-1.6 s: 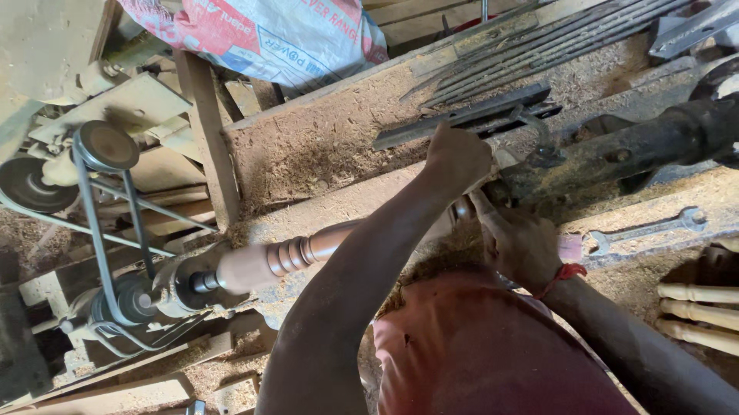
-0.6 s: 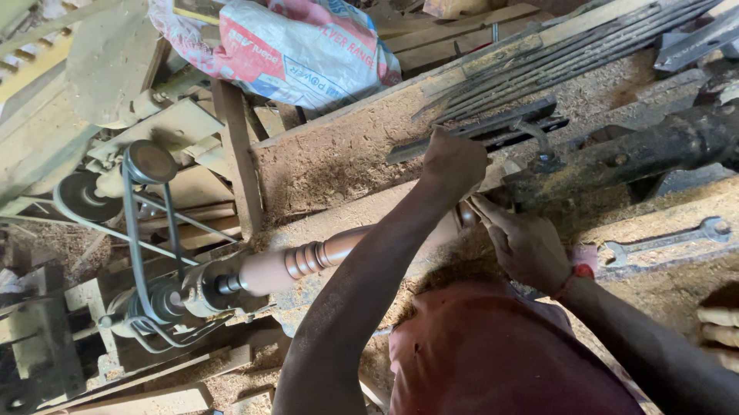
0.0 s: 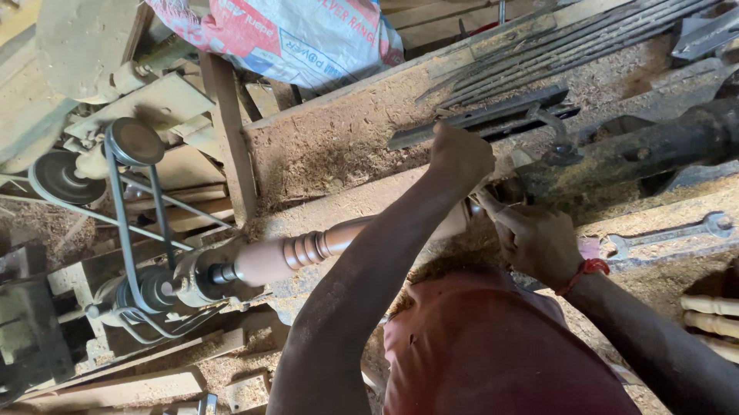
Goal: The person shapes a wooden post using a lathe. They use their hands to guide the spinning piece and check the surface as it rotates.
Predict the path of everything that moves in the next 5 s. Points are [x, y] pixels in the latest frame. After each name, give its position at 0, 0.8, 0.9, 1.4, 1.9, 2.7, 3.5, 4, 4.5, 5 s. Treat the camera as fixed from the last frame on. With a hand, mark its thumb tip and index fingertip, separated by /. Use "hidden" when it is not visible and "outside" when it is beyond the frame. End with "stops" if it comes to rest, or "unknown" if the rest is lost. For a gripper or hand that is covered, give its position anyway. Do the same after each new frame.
twisted brown polishing cloth: [482, 197] [484, 196] [484, 196] [482, 199] [482, 202] [484, 199] [492, 198] [478, 214] stops
left hand: [479, 170]/[467, 167] [474, 166]/[459, 166] [475, 166]/[462, 164] [474, 156]/[458, 172] [467, 167]/[453, 163] [463, 168]/[453, 161] [492, 152]/[477, 161] [478, 155]/[478, 150] [476, 164]/[474, 171] [484, 162]/[477, 169]
right hand: [508, 225]/[479, 188] [501, 225]/[483, 187] [503, 226]/[483, 186] [500, 226]/[480, 196] [500, 228]/[480, 201] [504, 222]/[481, 204] [514, 213]/[496, 188] [495, 227]/[489, 236] [483, 233]/[474, 243] [482, 232]/[483, 217]

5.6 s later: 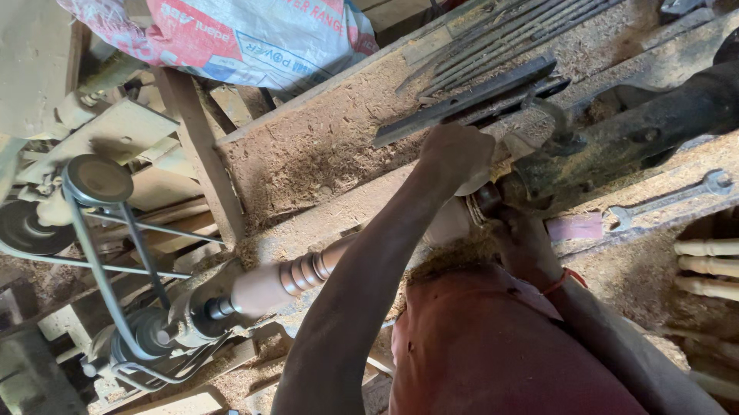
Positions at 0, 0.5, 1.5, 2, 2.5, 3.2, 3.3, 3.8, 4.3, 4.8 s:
twisted brown polishing cloth: [476, 210] [474, 208] [501, 190] [472, 200] [473, 199] [465, 192] [465, 191] [461, 197] [455, 201] [493, 203]
left hand: [472, 162]/[470, 161] [472, 160]/[472, 160] [481, 124]/[485, 107] [465, 139]/[477, 130] [484, 129]/[480, 147] [468, 133]/[467, 134] [467, 131]/[466, 129] [466, 127]/[461, 132] [443, 147]/[444, 158] [493, 140]/[469, 132]
right hand: [493, 223]/[485, 212] [493, 221]/[482, 209] [535, 234]/[527, 195] [494, 240]/[484, 208] [489, 234]/[482, 200] [494, 229]/[472, 190] [497, 231]/[471, 190] [493, 227]/[461, 193] [505, 224]/[464, 207] [521, 244]/[511, 213]

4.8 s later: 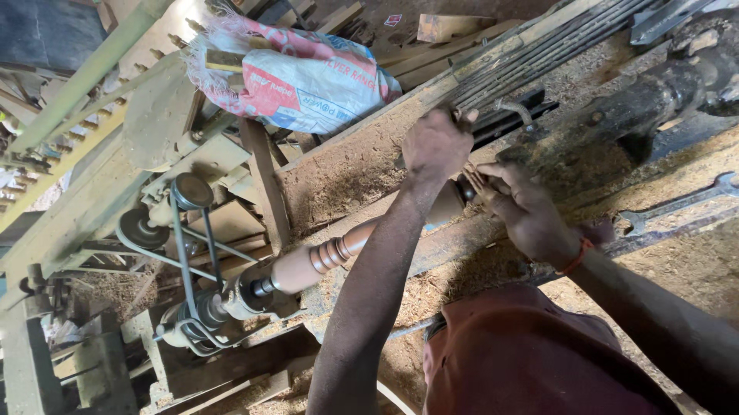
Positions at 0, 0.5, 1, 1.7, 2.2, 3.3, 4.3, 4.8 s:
twisted brown polishing cloth: [472, 173] [473, 129] [472, 174] [473, 174] [474, 173] [466, 185] [415, 231] [364, 245]
left hand: [470, 126]/[455, 124] [479, 135]/[471, 133] [480, 161]/[469, 143] [463, 164]/[467, 159] [465, 164]/[466, 160] [451, 158]/[455, 158] [419, 218]/[419, 201] [381, 258]/[371, 243]
right hand: [491, 197]/[483, 175] [486, 180]/[478, 170] [473, 206]/[463, 184] [473, 207]/[460, 183] [474, 214]/[460, 177] [484, 216]/[459, 183] [452, 283]/[449, 270] [414, 293]/[408, 263]

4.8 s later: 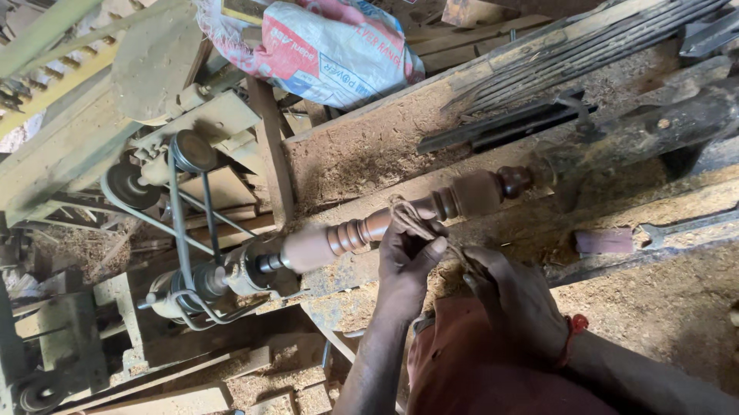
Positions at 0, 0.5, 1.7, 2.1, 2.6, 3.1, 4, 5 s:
twisted brown polishing cloth: [423, 227] [438, 183] [451, 178] [451, 176] [453, 177] [452, 178] [443, 186] [454, 172]
left hand: [444, 243]/[431, 226] [446, 198]/[438, 188] [455, 190]/[448, 179] [457, 191]/[447, 178] [452, 187]/[445, 178] [449, 186]/[443, 178] [446, 193]/[435, 193] [458, 180]/[451, 178]
right hand: [475, 283]/[474, 250] [460, 244]/[454, 205] [456, 229]/[456, 194] [456, 228]/[458, 190] [460, 235]/[460, 191] [456, 228]/[455, 189] [444, 238]/[442, 203] [467, 231]/[465, 193]

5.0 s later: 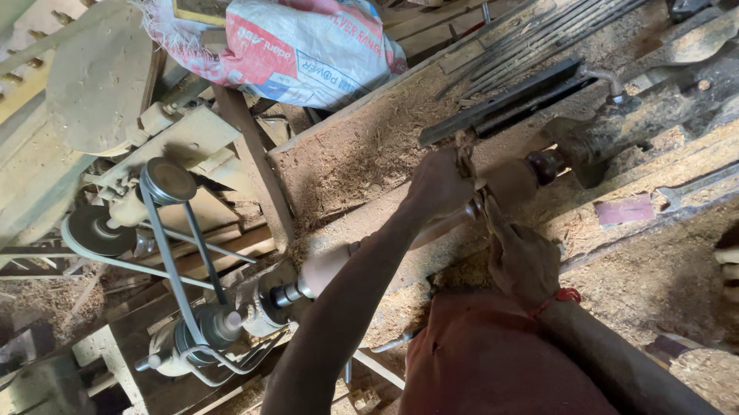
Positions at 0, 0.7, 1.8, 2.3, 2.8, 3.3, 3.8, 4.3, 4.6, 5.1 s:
twisted brown polishing cloth: [472, 175] [471, 186] [475, 192] [476, 191] [494, 178] [479, 216] [478, 212] [477, 212] [480, 209] [485, 207]
left hand: [477, 183]/[469, 182] [470, 185]/[465, 187] [465, 193]/[459, 193] [476, 194]/[459, 191] [501, 170]/[479, 150] [472, 142]/[455, 150] [482, 138]/[463, 154] [478, 145]/[461, 165] [482, 141]/[463, 168] [485, 140]/[469, 165]
right hand: [495, 236]/[489, 197] [497, 238]/[492, 201] [504, 253]/[490, 203] [506, 246]/[491, 203] [529, 229]/[523, 204] [491, 238]/[479, 244] [488, 232]/[480, 239] [487, 233]/[488, 248] [498, 231]/[505, 252] [496, 230]/[499, 246]

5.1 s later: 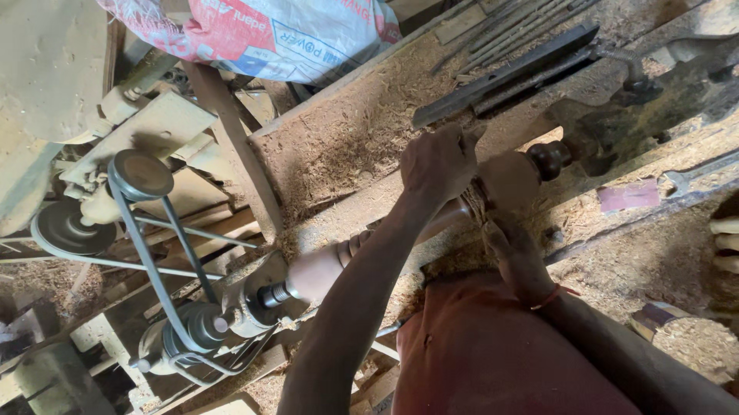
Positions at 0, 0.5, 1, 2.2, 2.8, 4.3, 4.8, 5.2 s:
left hand: [478, 129]/[460, 156] [475, 136]/[454, 158] [478, 133]/[457, 160] [476, 145]/[465, 156] [467, 149]/[458, 161] [465, 135]/[455, 165] [463, 147]/[460, 155] [458, 149]/[453, 162]

